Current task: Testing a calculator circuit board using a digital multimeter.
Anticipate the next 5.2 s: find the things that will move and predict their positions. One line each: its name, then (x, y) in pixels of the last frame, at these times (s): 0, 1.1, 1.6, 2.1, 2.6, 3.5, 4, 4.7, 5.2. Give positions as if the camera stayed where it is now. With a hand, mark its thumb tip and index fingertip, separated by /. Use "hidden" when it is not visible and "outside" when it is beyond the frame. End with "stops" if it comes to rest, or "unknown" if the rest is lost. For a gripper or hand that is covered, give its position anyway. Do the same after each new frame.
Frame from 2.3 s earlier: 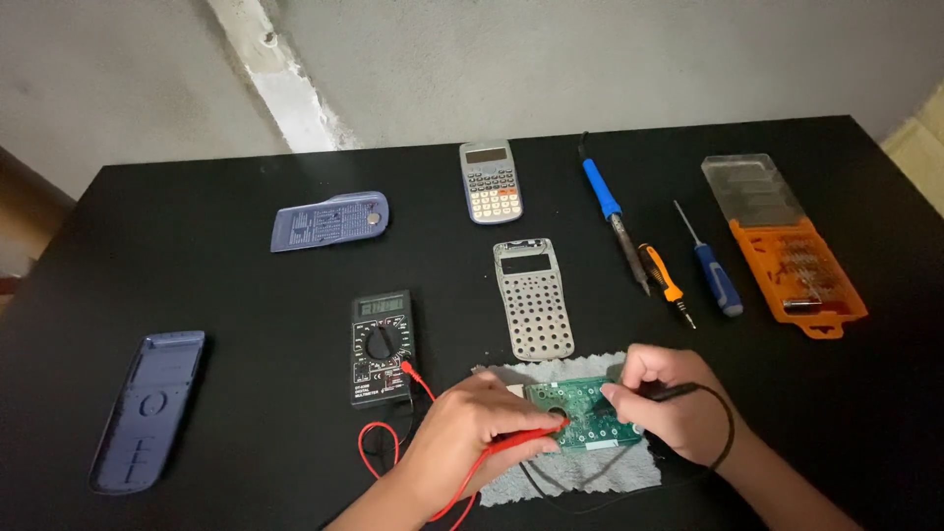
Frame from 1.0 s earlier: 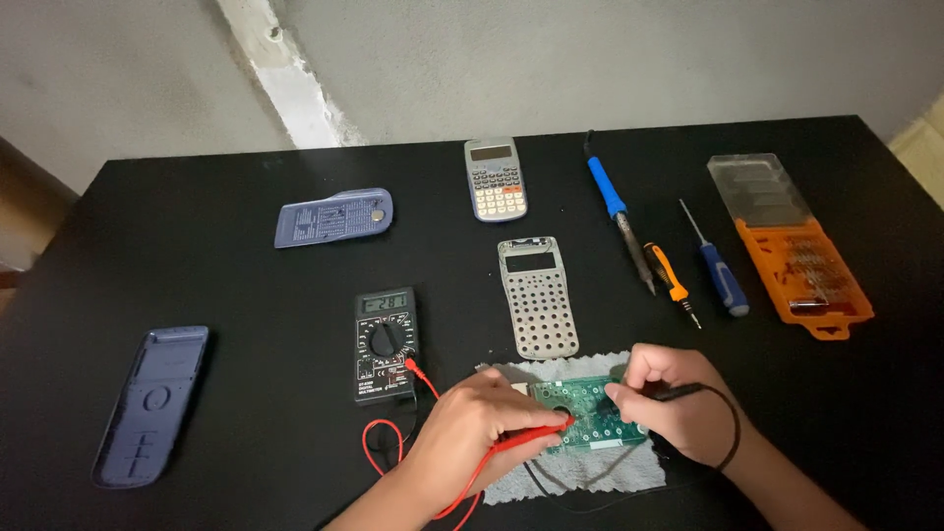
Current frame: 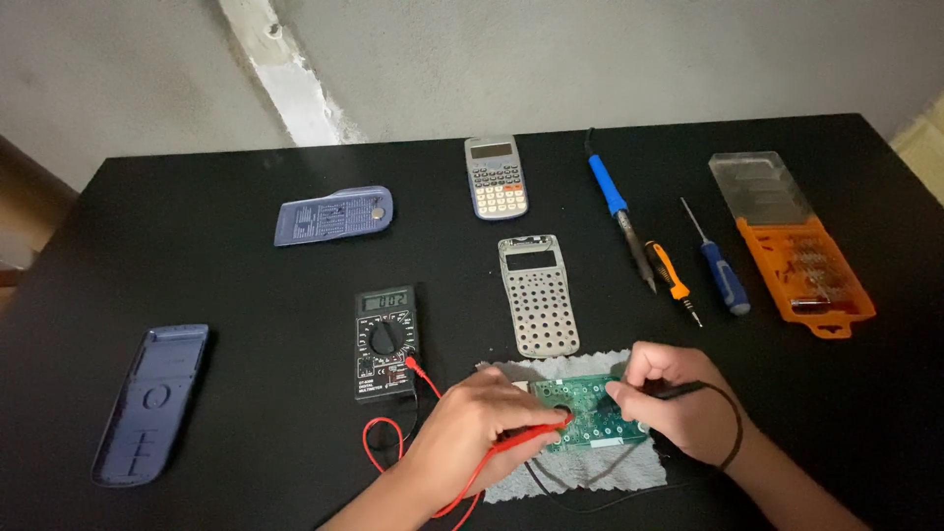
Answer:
red multimeter probe: (531, 432) (469, 425) (468, 428) (470, 427) (471, 424) (469, 422) (469, 424) (469, 421) (463, 426)
black multimeter probe: (653, 397) (590, 416) stops
left hand: (549, 443)/(561, 424) (480, 440)/(489, 428) (478, 439)/(490, 427) (480, 441)/(493, 426) (480, 440)/(492, 425) (482, 439)/(492, 424) (483, 438)/(492, 427) (483, 435)/(491, 424) (481, 442)/(489, 433)
right hand: (613, 396)/(635, 407) (583, 436)/(572, 419) (584, 432)/(573, 417) stops

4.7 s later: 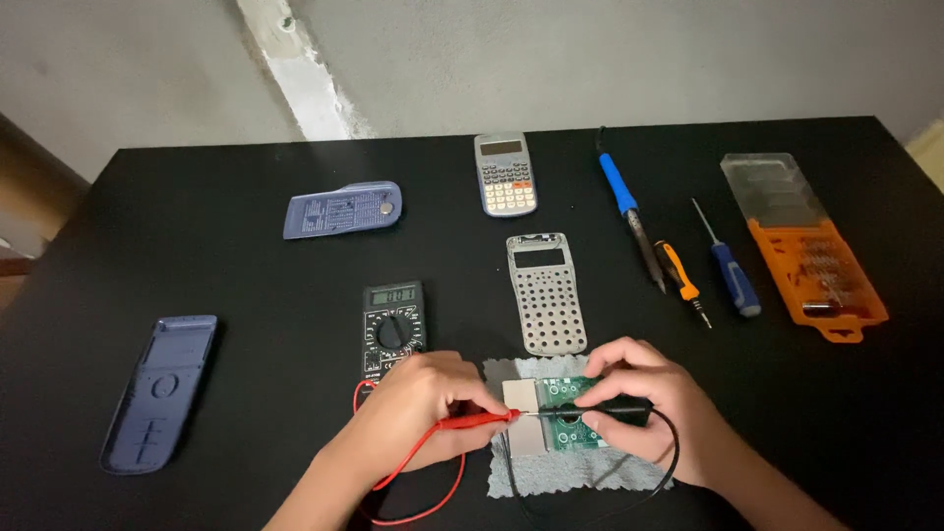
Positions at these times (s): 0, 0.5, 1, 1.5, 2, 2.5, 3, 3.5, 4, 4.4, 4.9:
left hand: (492, 435)/(501, 423) (491, 442)/(500, 432) (489, 449)/(502, 435) (493, 445)/(504, 435) (491, 448)/(506, 435) (493, 446)/(498, 438) (498, 427)/(498, 418) (500, 417)/(502, 411) (504, 420)/(502, 416) (502, 422)/(504, 414) (502, 439)/(504, 433)

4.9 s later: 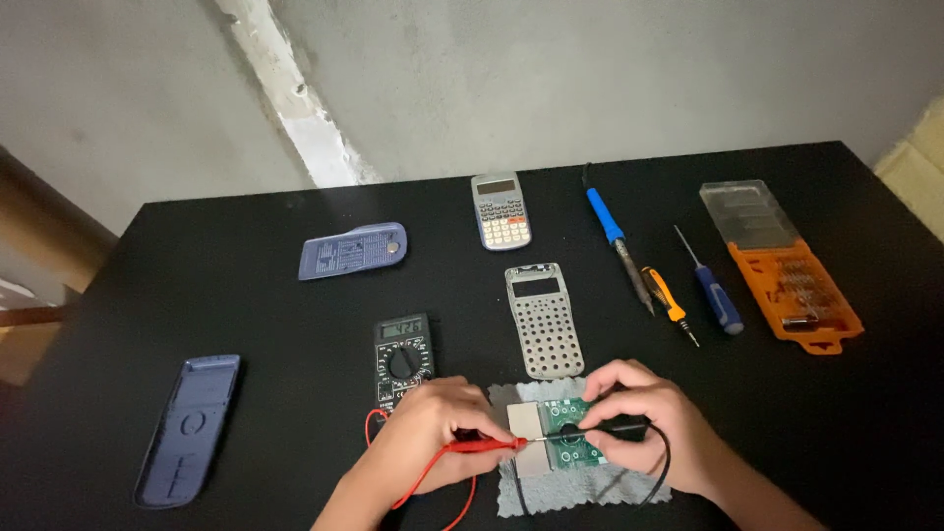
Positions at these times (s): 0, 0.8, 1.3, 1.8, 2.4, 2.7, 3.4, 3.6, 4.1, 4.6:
red multimeter probe: (487, 445) (486, 446) (488, 449) (500, 431) (580, 453) stops
black multimeter probe: (599, 431) (597, 434) (598, 436) (656, 386) (684, 415) stops
left hand: (506, 460)/(507, 454) (502, 461)/(512, 450) (508, 463)/(514, 451) (523, 441)/(524, 424) (596, 463)/(600, 444) (591, 463)/(595, 444) stops
right hand: (594, 444)/(587, 433) (596, 446)/(588, 435) (597, 448)/(589, 437) (651, 401)/(633, 390) (660, 420)/(661, 420) (659, 434)/(663, 436) stops

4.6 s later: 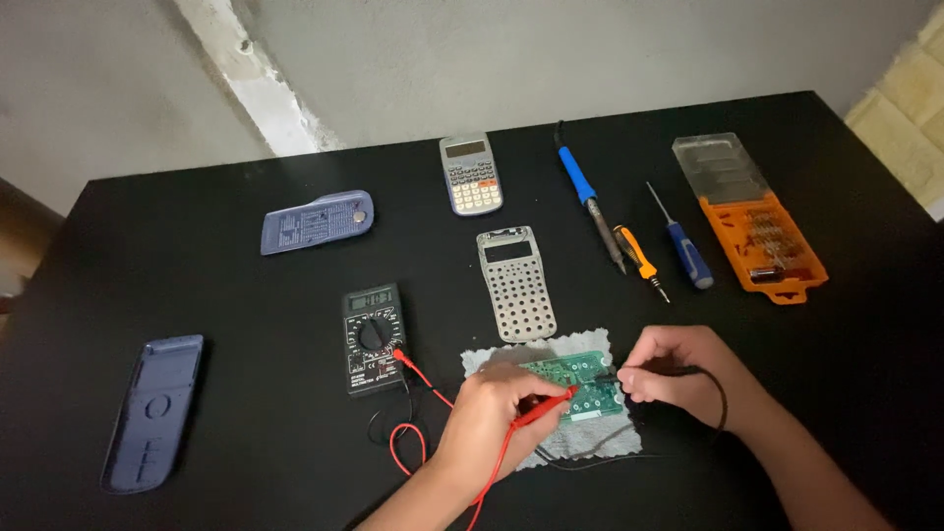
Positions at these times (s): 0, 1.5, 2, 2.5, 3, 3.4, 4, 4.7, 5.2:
left hand: (556, 413)/(563, 397) (566, 430)/(570, 414) (570, 428)/(571, 416) (570, 428)/(571, 414) (571, 427)/(572, 413) (570, 428)/(571, 414) (567, 425)/(568, 411) (565, 407)/(566, 385) (567, 406)/(567, 387)

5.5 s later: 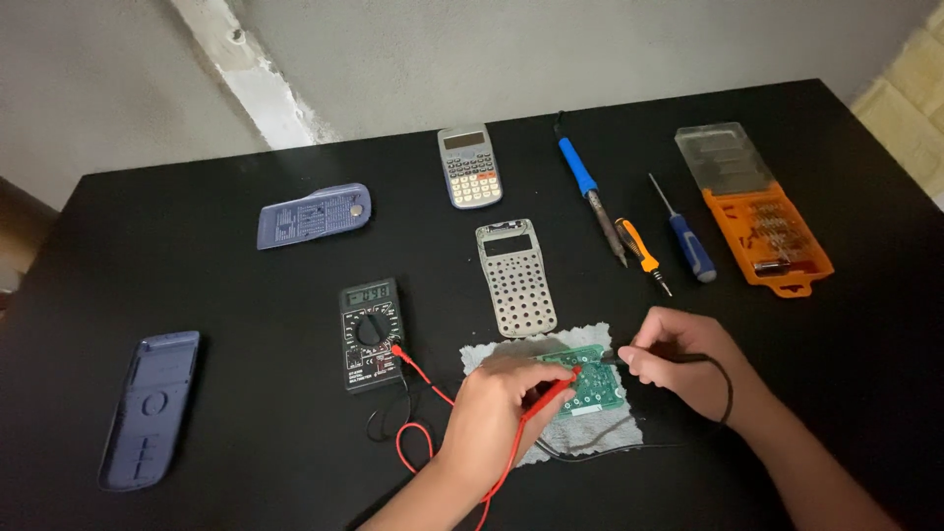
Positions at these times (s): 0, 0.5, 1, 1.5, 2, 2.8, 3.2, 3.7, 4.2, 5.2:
left hand: (565, 401)/(568, 380) (564, 400)/(566, 380) (562, 401)/(565, 379) (561, 397)/(566, 377) (561, 397)/(567, 378) (576, 409)/(583, 393) stops
right hand: (629, 361)/(640, 369) (627, 361)/(638, 370) (627, 360)/(638, 369) (627, 353)/(639, 361) (630, 355)/(642, 366) (630, 350)/(657, 365) (635, 348)/(661, 362) (632, 348)/(660, 362) (631, 348)/(660, 362) (637, 368)/(660, 385)

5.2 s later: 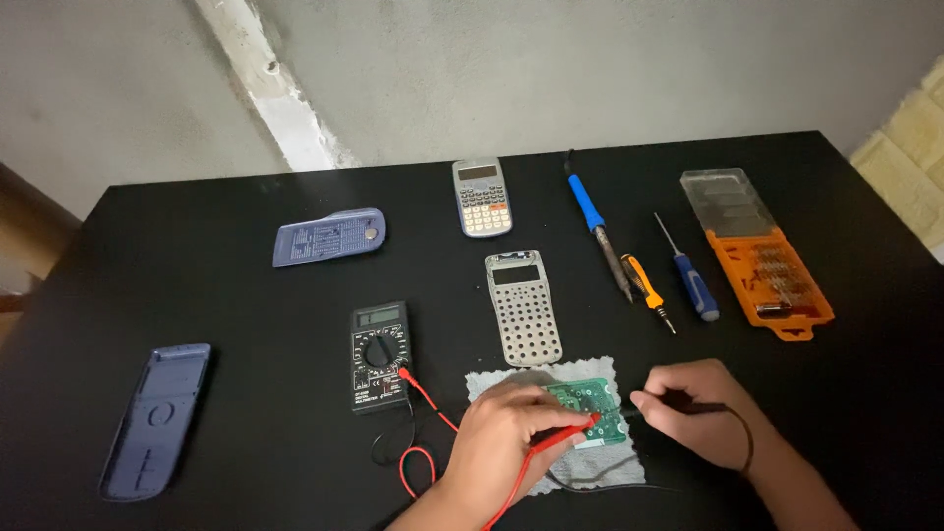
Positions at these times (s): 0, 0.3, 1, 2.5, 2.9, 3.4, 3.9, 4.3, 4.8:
black multimeter probe: (668, 410) (670, 409) (671, 410) (672, 409) (672, 405) (670, 405) (668, 403) (669, 400) (671, 389)
right hand: (641, 405)/(664, 423) (639, 403)/(655, 425) (643, 407)/(665, 427) (645, 406)/(667, 427) (646, 402)/(668, 421) (641, 399)/(665, 420) (639, 401)/(659, 419) (643, 398)/(666, 410) (641, 380)/(645, 400)

